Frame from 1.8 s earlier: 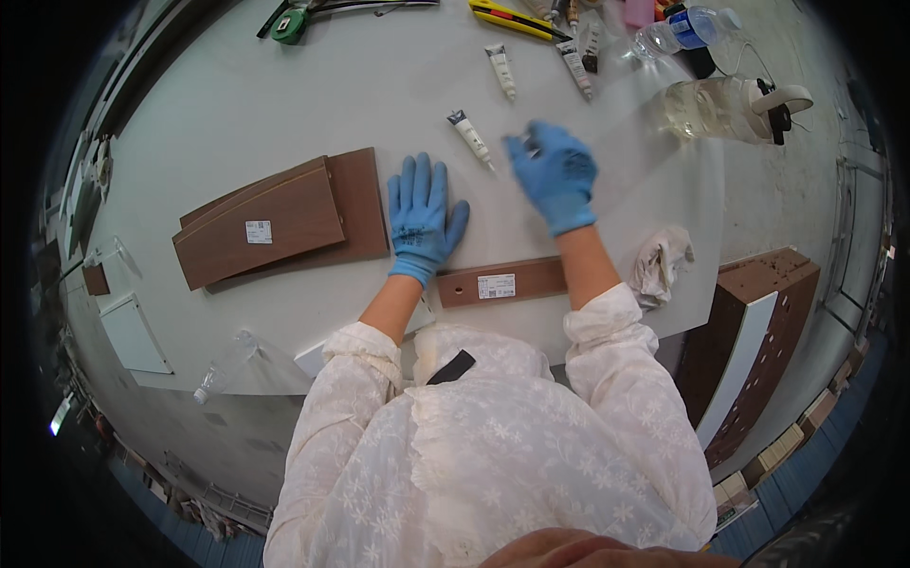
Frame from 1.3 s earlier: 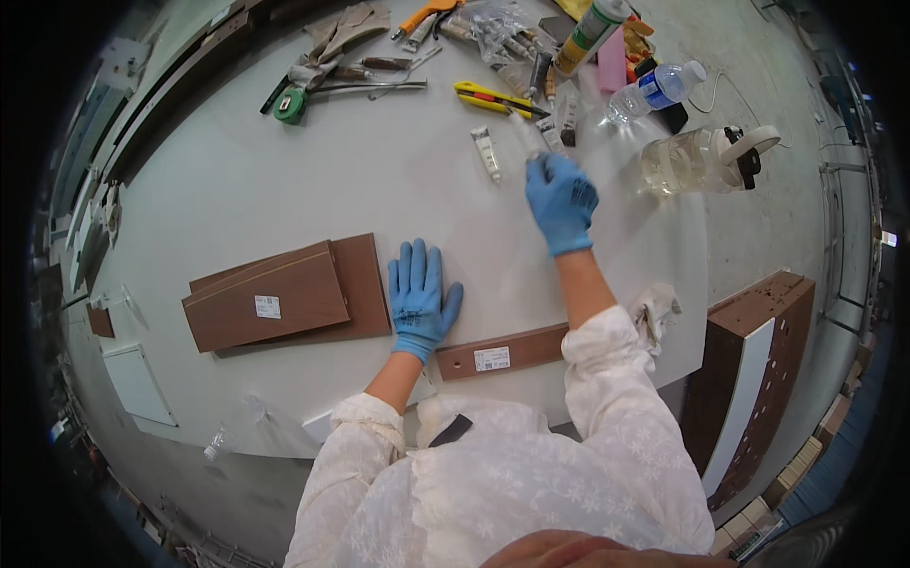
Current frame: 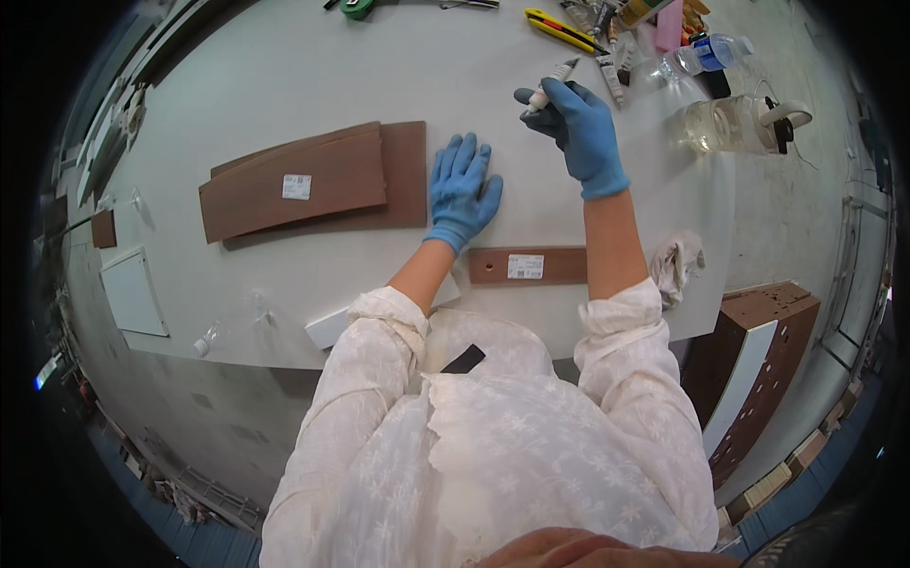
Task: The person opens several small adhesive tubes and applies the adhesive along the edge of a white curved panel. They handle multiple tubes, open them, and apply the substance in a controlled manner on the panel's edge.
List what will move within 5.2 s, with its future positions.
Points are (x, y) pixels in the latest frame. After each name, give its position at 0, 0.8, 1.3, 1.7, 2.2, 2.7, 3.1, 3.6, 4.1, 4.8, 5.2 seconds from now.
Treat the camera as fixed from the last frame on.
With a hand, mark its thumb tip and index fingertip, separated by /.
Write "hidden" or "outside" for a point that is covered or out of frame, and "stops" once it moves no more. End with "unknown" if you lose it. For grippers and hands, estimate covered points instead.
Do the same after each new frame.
small white adhesive tube: (549, 89) (302, 411) (279, 467) (266, 440) (294, 470) (336, 471) (339, 451) (341, 454) (345, 431) (350, 424) (350, 444)
small white nozzle cap: hidden hidden hidden hidden hidden hidden hidden hidden (392, 396) (437, 358) (430, 400)
left hand: (499, 178)/(487, 147) (300, 382)/(292, 360) (270, 439)/(264, 422) (286, 438)/(285, 416) (324, 430)/(308, 427) (351, 463)/(370, 452) (352, 448)/(371, 428) (356, 424)/(382, 414) (358, 408)/(387, 402) (361, 400)/(393, 383) (363, 423)/(381, 405)
right hand: (549, 83)/(538, 92) (329, 376)/(310, 348) (314, 437)/(300, 410) (306, 415)/(301, 400) (319, 443)/(306, 440) (368, 448)/(358, 441) (378, 426)/(371, 406) (380, 431)/(366, 422) (408, 392)/(389, 389) (449, 360)/(420, 342) (434, 402)/(407, 388)

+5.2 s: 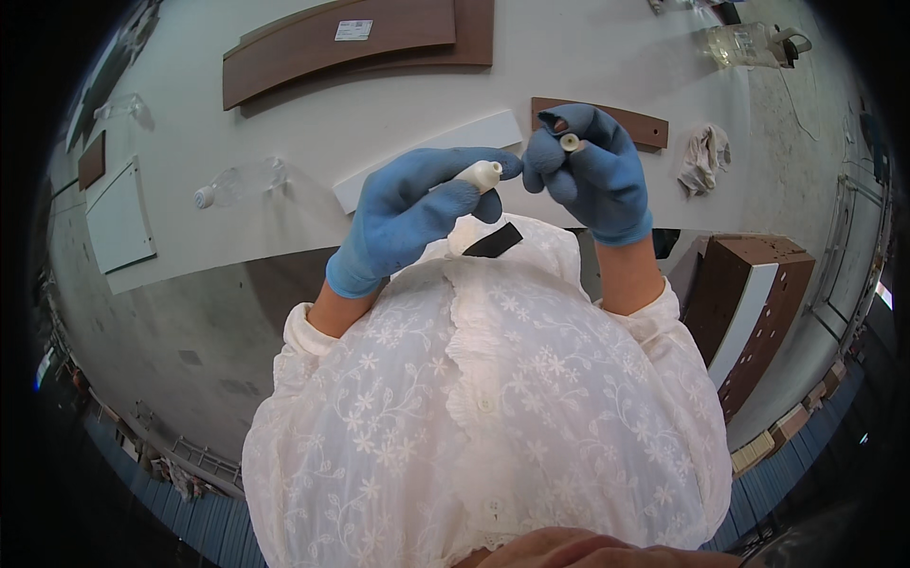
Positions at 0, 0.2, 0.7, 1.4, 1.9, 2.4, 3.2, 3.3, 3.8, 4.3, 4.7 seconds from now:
small white adhesive tube: (475, 179) (469, 190) (452, 216) (444, 247) (461, 213) (464, 205) (437, 196) (431, 196) (417, 194) (400, 182) (379, 185)
small white nozzle cap: (570, 142) (522, 171) (476, 210) (482, 206) (487, 203) (465, 190) (423, 167) (417, 167) (403, 167) (386, 156) (355, 151)
left hand: (468, 189)/(496, 163) (467, 202)/(495, 172) (442, 226)/(467, 192) (448, 240)/(469, 236) (463, 226)/(481, 196) (453, 217)/(470, 183) (436, 220)/(465, 155) (424, 216)/(462, 161) (400, 217)/(457, 164) (377, 205)/(438, 153) (367, 198)/(433, 125)
right hand: (570, 149)/(544, 123) (521, 177)/(514, 152) (474, 219)/(466, 197) (466, 229)/(483, 224) (478, 220)/(468, 188) (481, 199)/(483, 207) (445, 238)/(462, 231) (438, 242)/(454, 230) (434, 239)/(438, 232) (431, 234)/(427, 226) (402, 247)/(418, 208)

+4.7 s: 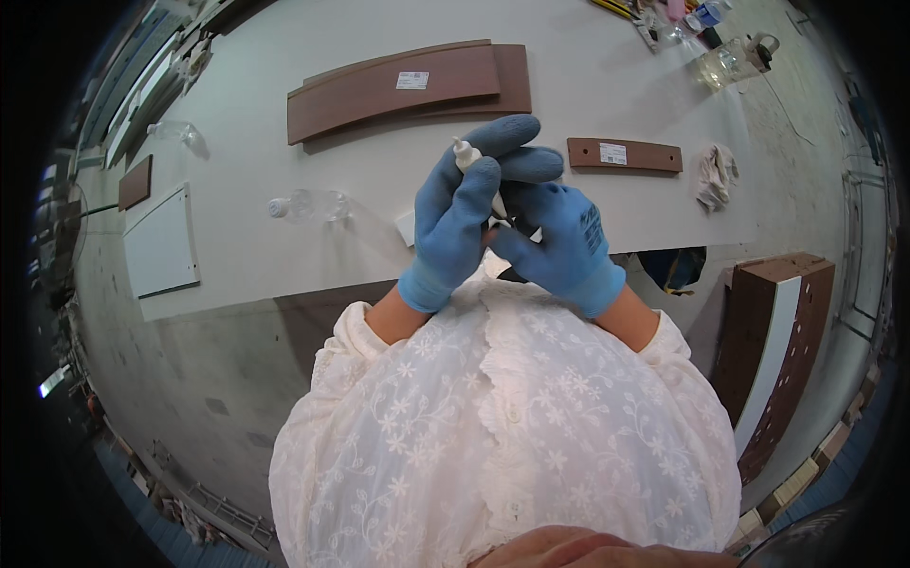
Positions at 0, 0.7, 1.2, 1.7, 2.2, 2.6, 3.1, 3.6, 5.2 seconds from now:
small white adhesive tube: (478, 173) (523, 200) (529, 207) (529, 211) (528, 207) (525, 202) (524, 193) (528, 187) (572, 122)
small white nozzle cap: (459, 145) (519, 168) (524, 175) (523, 178) (522, 175) (517, 170) (516, 163) (523, 155) hidden
left hand: (484, 164)/(520, 128) (517, 189)/(568, 155) (522, 200)/(569, 168) (519, 202)/(569, 175) (519, 197)/(566, 170) (516, 191)/(564, 165) (512, 182)/(563, 160) (523, 173)/(561, 164) (581, 132)/(582, 121)
right hand: (490, 234)/(502, 203) (509, 249)/(499, 220) (511, 251)/(504, 216) (511, 255)/(506, 228) (512, 251)/(503, 226) (511, 245)/(499, 219) (513, 238)/(497, 215) (516, 227)/(502, 207) (590, 114)/(591, 115)

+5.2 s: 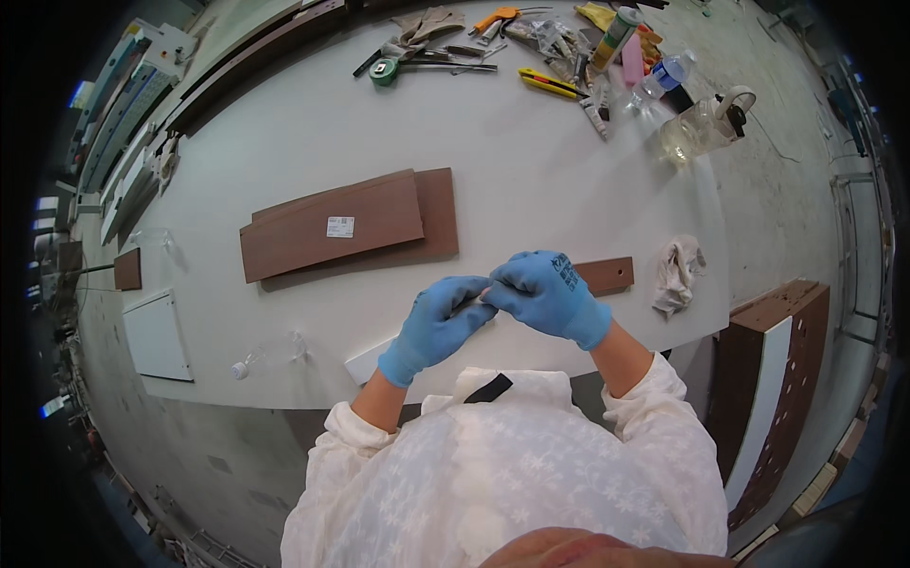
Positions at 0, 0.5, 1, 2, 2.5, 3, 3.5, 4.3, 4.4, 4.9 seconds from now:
small white adhesive tube: (475, 300) (480, 249) (472, 218) (386, 178) (388, 179) (388, 179) (388, 177) (389, 173) (389, 174) (398, 160)
small white adhesive tube: (489, 33) (489, 33) (489, 33) (489, 33) (496, 40) (502, 48) (504, 54) (507, 95) stops
small white nozzle cap: hidden hidden hidden (497, 103) (497, 103) (497, 103) (497, 103) (497, 103) (494, 109) (478, 136)
left hand: (486, 308)/(491, 288) (491, 253)/(489, 231) (473, 208)/(477, 191) (385, 169)/(377, 161) (386, 169)/(379, 160) (386, 168)/(379, 159) (386, 165)/(379, 159) (390, 163)/(380, 157) (390, 162)/(381, 157) (403, 157)/(401, 145)
right hand: (492, 292)/(496, 288) (503, 239)/(499, 231) (510, 197)/(502, 188) (491, 48)/(495, 44) (481, 44)/(494, 40) (508, 52)/(506, 44) (512, 58)/(506, 53) (513, 113)/(522, 109) (507, 128)/(514, 124) (486, 144)/(485, 134)

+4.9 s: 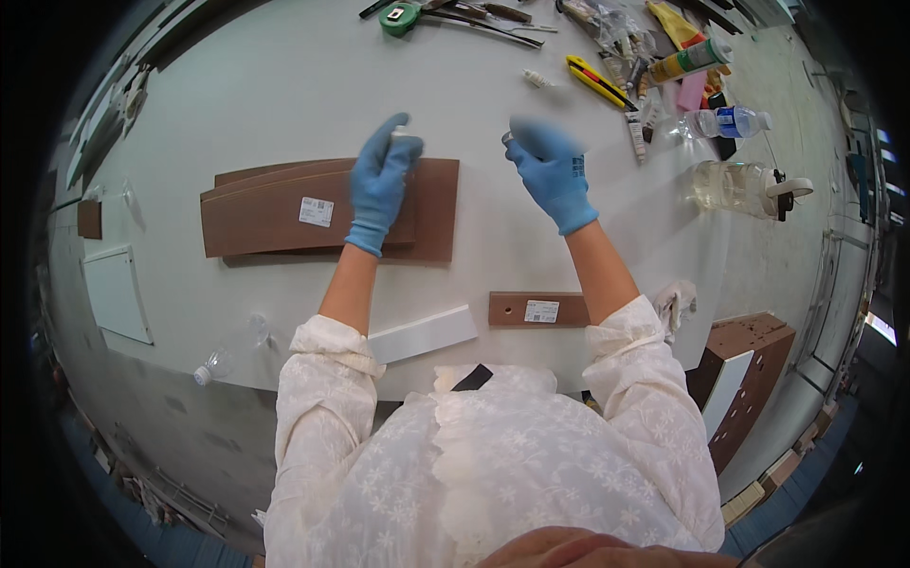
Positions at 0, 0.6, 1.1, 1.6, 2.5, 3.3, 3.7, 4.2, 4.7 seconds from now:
small white adhesive tube: (398, 142) (442, 214) (317, 253) (315, 289) (391, 289) (424, 294) (428, 289) stops
small white nozzle cap: (508, 138) (439, 222) (397, 280) (398, 278) (400, 275) hidden hidden hidden hidden
left hand: (407, 141)/(405, 121) (440, 212)/(434, 167) (308, 242)/(305, 215) (308, 282)/(298, 250) (397, 299)/(374, 244) (430, 301)/(422, 250) (435, 294)/(430, 243) (445, 296)/(436, 246) (448, 295)/(439, 246)
right hand: (511, 143)/(513, 129) (496, 189)/(490, 184) (427, 272)/(424, 266) (413, 274)/(418, 267) (408, 274)/(396, 257) (443, 284)/(438, 276) (447, 276)/(452, 278) (452, 275)/(453, 290) (453, 272)/(451, 278)

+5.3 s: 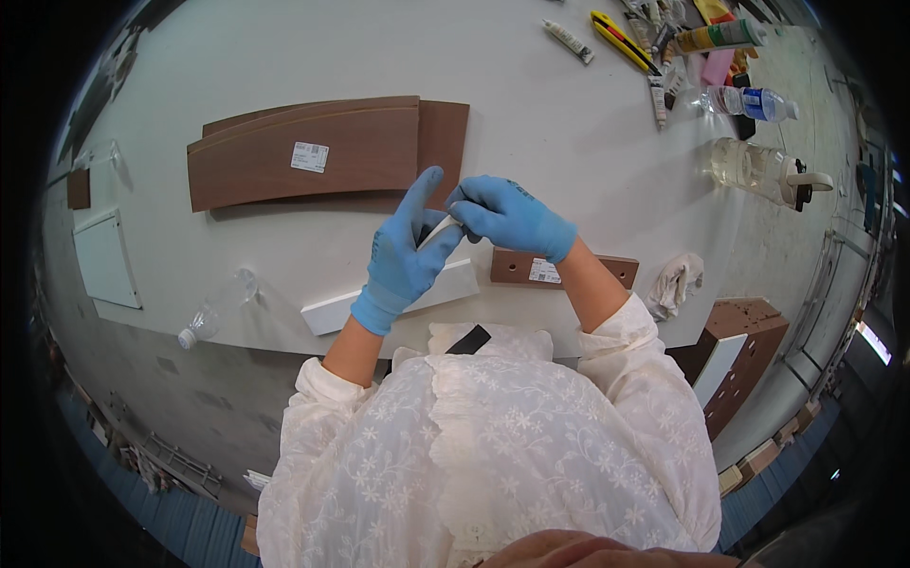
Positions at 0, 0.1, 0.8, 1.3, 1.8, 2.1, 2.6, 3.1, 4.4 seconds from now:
small white adhesive tube: (439, 231) (439, 232) (436, 213) (439, 199) (463, 163) (470, 180) (468, 188) (471, 182) (446, 284)
small white adhesive tube: (569, 41) (569, 41) (569, 41) (563, 32) (504, 158) (493, 176) (488, 183) (492, 179) hidden
small white nozzle cap: hidden hidden hidden (421, 165) (438, 129) (452, 140) (447, 149) (452, 145) (468, 270)
left hand: (449, 232)/(434, 173) (450, 230)/(439, 171) (438, 209)/(427, 162) (426, 184)/(429, 162) (444, 150)/(449, 129) (455, 167)/(456, 149) (447, 177)/(453, 160) (450, 170)/(461, 156) (454, 288)/(452, 256)
right hand: (453, 207)/(461, 223) (450, 206)/(463, 220) (449, 177)/(460, 197) (569, 43)/(572, 34) (519, 160)/(506, 142) (511, 179)/(496, 163) (503, 184)/(489, 170) (507, 179)/(493, 166) (459, 286)/(459, 270)

